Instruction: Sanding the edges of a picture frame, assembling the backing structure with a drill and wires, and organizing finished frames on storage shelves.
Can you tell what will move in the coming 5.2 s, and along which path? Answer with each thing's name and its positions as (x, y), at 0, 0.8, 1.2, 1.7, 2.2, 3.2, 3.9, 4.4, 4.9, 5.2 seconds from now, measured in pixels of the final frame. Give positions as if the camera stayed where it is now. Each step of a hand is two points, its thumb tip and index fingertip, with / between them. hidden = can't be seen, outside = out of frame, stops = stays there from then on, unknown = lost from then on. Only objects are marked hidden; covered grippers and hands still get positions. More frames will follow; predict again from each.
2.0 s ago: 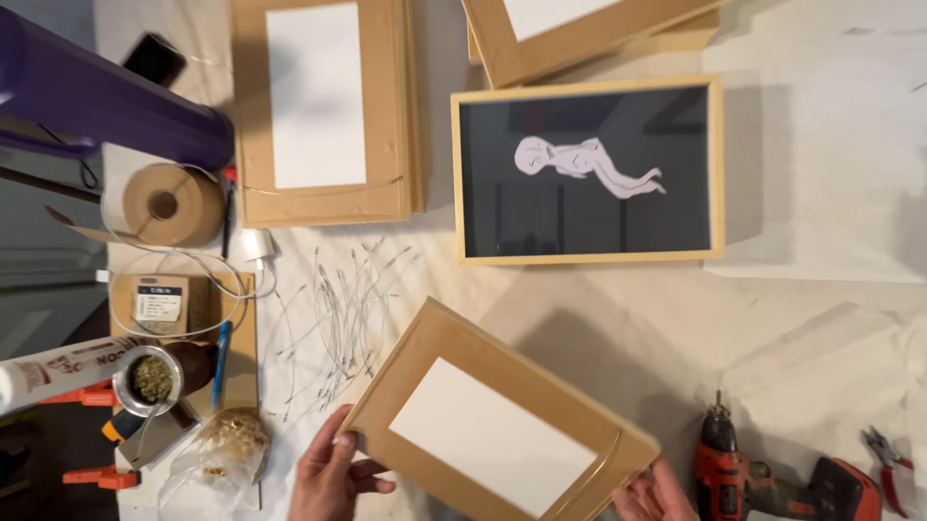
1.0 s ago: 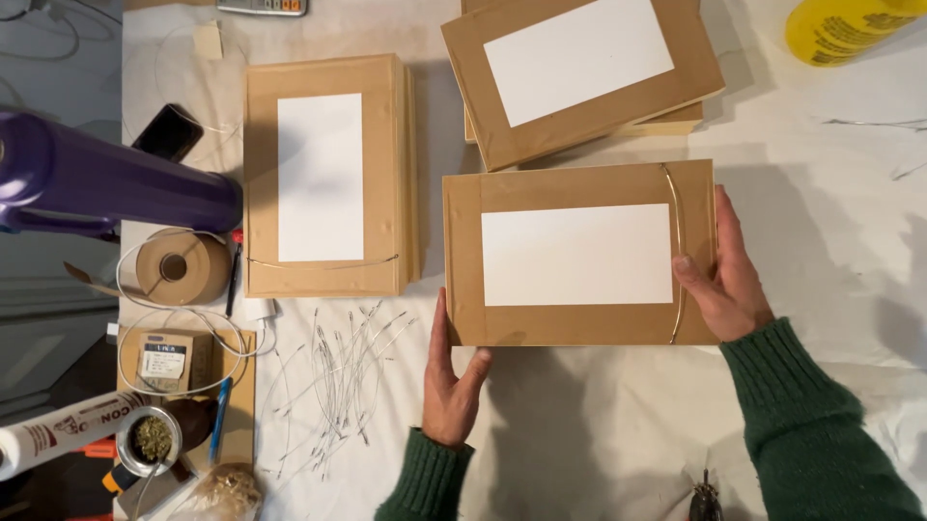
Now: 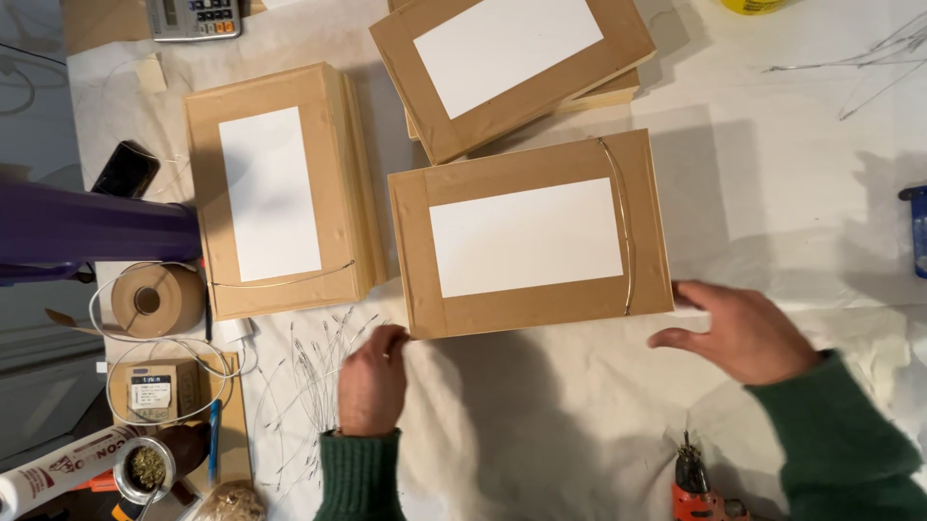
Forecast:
wooden frame with brown backing, white label and hanging wire: (527, 236) (525, 237) (541, 262) (541, 476) outside outside outside outside outside outside
left hand: (406, 337)/(404, 336) (375, 258)/(406, 233) (387, 270)/(409, 241) outside/(391, 468) outside outside outside outside outside outside
right hand: (649, 330)/(676, 295) (671, 214)/(634, 181) (667, 255)/(656, 209) (675, 457)/(652, 389) outside/(383, 517) outside outside outside outside outside

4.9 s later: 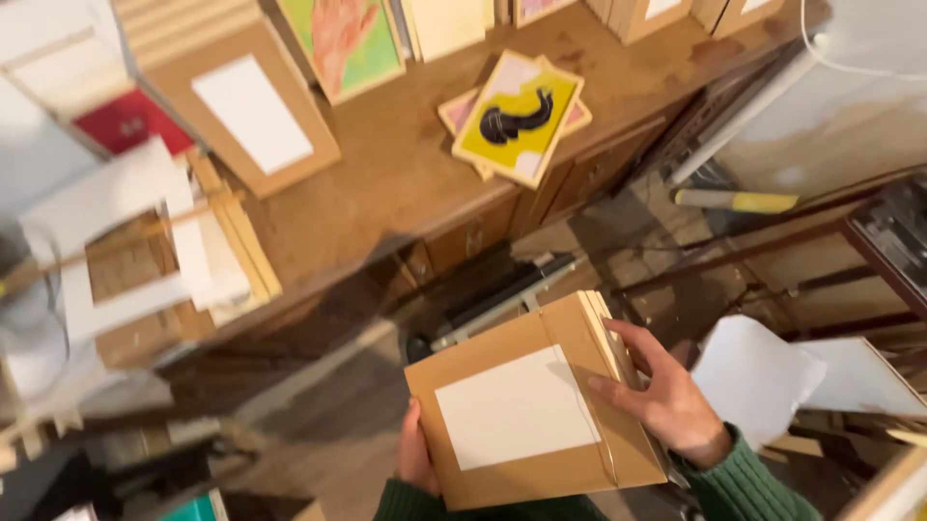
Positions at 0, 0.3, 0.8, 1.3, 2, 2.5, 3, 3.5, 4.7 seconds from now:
wooden frame with brown backing, white label and hanging wire: (519, 407) (427, 293) (342, 160) (353, 86) (356, 31) (348, 23) (349, 24) (341, 22) (346, 10)
stack of wooden frames topped by a black figure print: (604, 330) (473, 187) (311, 36) outside outside outside outside outside outside
left hand: (415, 392)/(452, 381) (365, 329)/(397, 320) (361, 241)/(387, 230) (393, 173)/(390, 161) (391, 120)/(384, 113) (375, 105)/(370, 98) (382, 103)/(379, 102) (379, 100)/(376, 101) (357, 75)/(305, 71)
right hand: (596, 380)/(607, 319) (483, 272)/(506, 217) (370, 126)/(383, 56) (376, 57)/outside (359, 2)/outside outside outside outside (386, 19)/(396, 8)

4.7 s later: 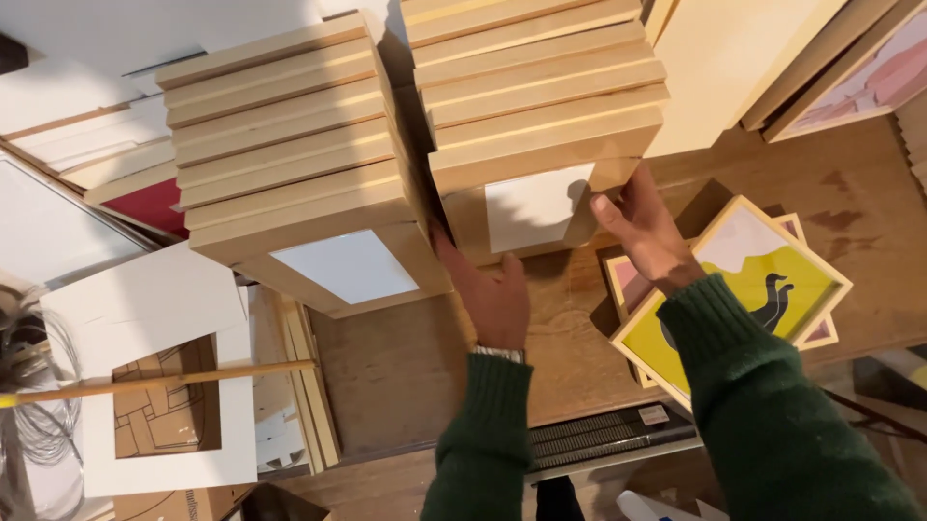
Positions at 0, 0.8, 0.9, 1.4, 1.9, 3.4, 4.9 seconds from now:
stack of wooden frames topped by a black figure print: (543, 90) (531, 102) stops
wooden frame with pink print of two figures: (862, 72) (862, 72) (862, 72) (862, 72) (862, 72) (862, 72) outside
left hand: (511, 252)/(435, 225) (511, 272)/(453, 240) (510, 265)/(454, 236) (508, 330)/(462, 288) (515, 450)/(480, 402) (887, 333)/(848, 287) outside
right hand: (594, 199)/(607, 151) (569, 244)/(612, 191) (564, 240)/(608, 187) (617, 323)/(648, 279) outside outside outside

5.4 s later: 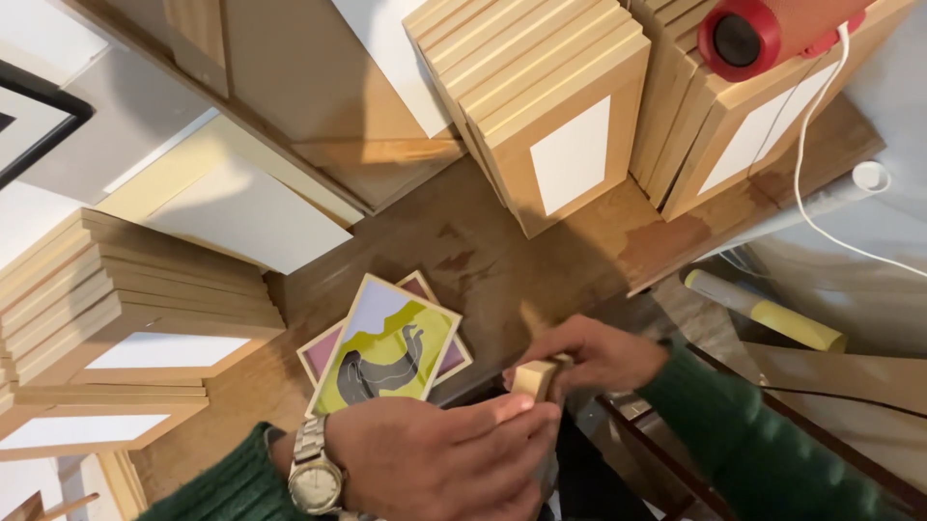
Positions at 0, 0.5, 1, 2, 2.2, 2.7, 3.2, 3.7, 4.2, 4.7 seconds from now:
wooden frame with pink print of two figures: (536, 388) (569, 321) (576, 397) (620, 285) (599, 232) (592, 182) (594, 173) (593, 171) (579, 177) (580, 181)
left hand: (502, 490)/(535, 463) (483, 404)/(470, 358) (456, 342)/(471, 325) (547, 384)/(528, 325) (557, 308)/(506, 272) (563, 239)/(498, 217) (558, 224)/(496, 204) (541, 196)/(478, 167) (530, 198)/(464, 169) (527, 200)/(468, 166)
right hand: (551, 401)/(516, 376) (648, 310)/(635, 289) (713, 397)/(656, 348) (699, 266)/(689, 283) (673, 210)/(664, 230) (669, 150)/(641, 135) (645, 147)/(640, 122) (663, 144)/(634, 134) (642, 127)/(634, 132) (675, 103)/(645, 96)

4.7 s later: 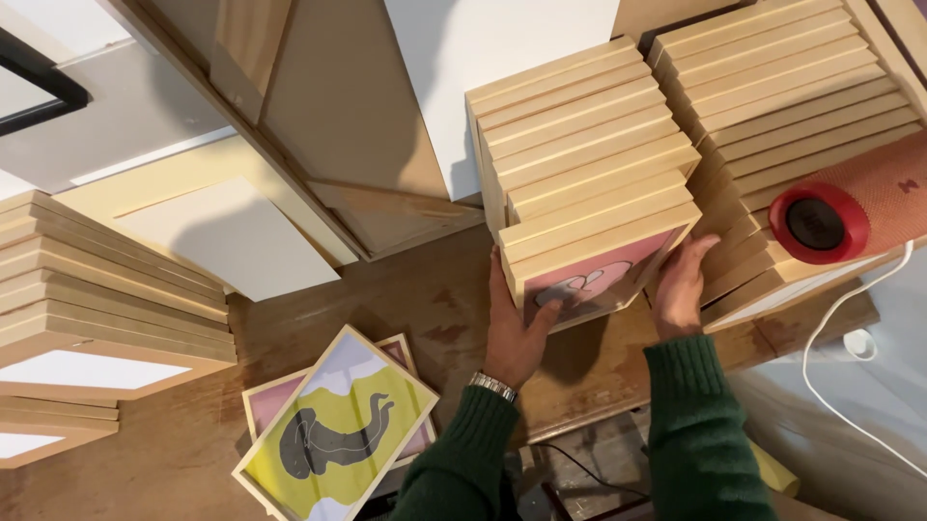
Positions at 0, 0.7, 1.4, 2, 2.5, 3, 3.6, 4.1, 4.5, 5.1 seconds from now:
wooden frame with pink print of two figures: (594, 279) (601, 276) (625, 295) (641, 308) (662, 373) outside outside outside outside outside
stack of four wooden frames with brown backing: (597, 203) (595, 209) (608, 235) (615, 245) (618, 303) outside hidden hidden hidden hidden
left hand: (554, 303)/(497, 248) (561, 304)/(486, 230) (536, 357)/(487, 252) (539, 332)/(502, 247) (519, 416)/(457, 315) outside outside outside outside outside
right hand: (714, 239)/(679, 218) (696, 232)/(658, 215) (685, 258)/(664, 244) (698, 307)/(678, 287) (715, 451)/(703, 429) unknown

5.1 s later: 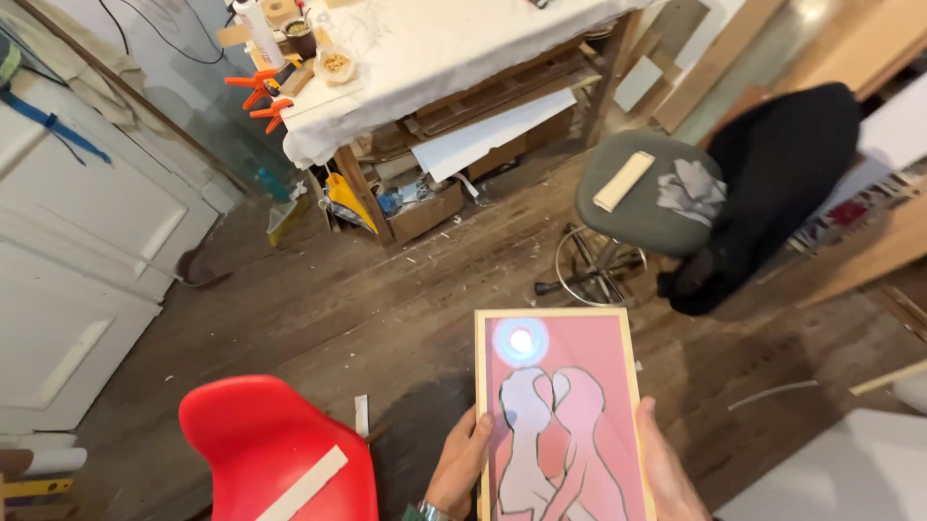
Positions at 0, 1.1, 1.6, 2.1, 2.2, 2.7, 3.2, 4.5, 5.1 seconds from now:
wooden frame with pink print of two figures: (561, 427) (511, 24) outside outside outside outside outside outside (474, 26)
left hand: (489, 417)/(501, 402) (466, 15)/(473, 33) outside outside outside outside outside outside (448, 3)/(451, 4)
right hand: (649, 400)/(596, 400) outside/(528, 19) outside outside outside outside outside outside (494, 46)/(493, 53)

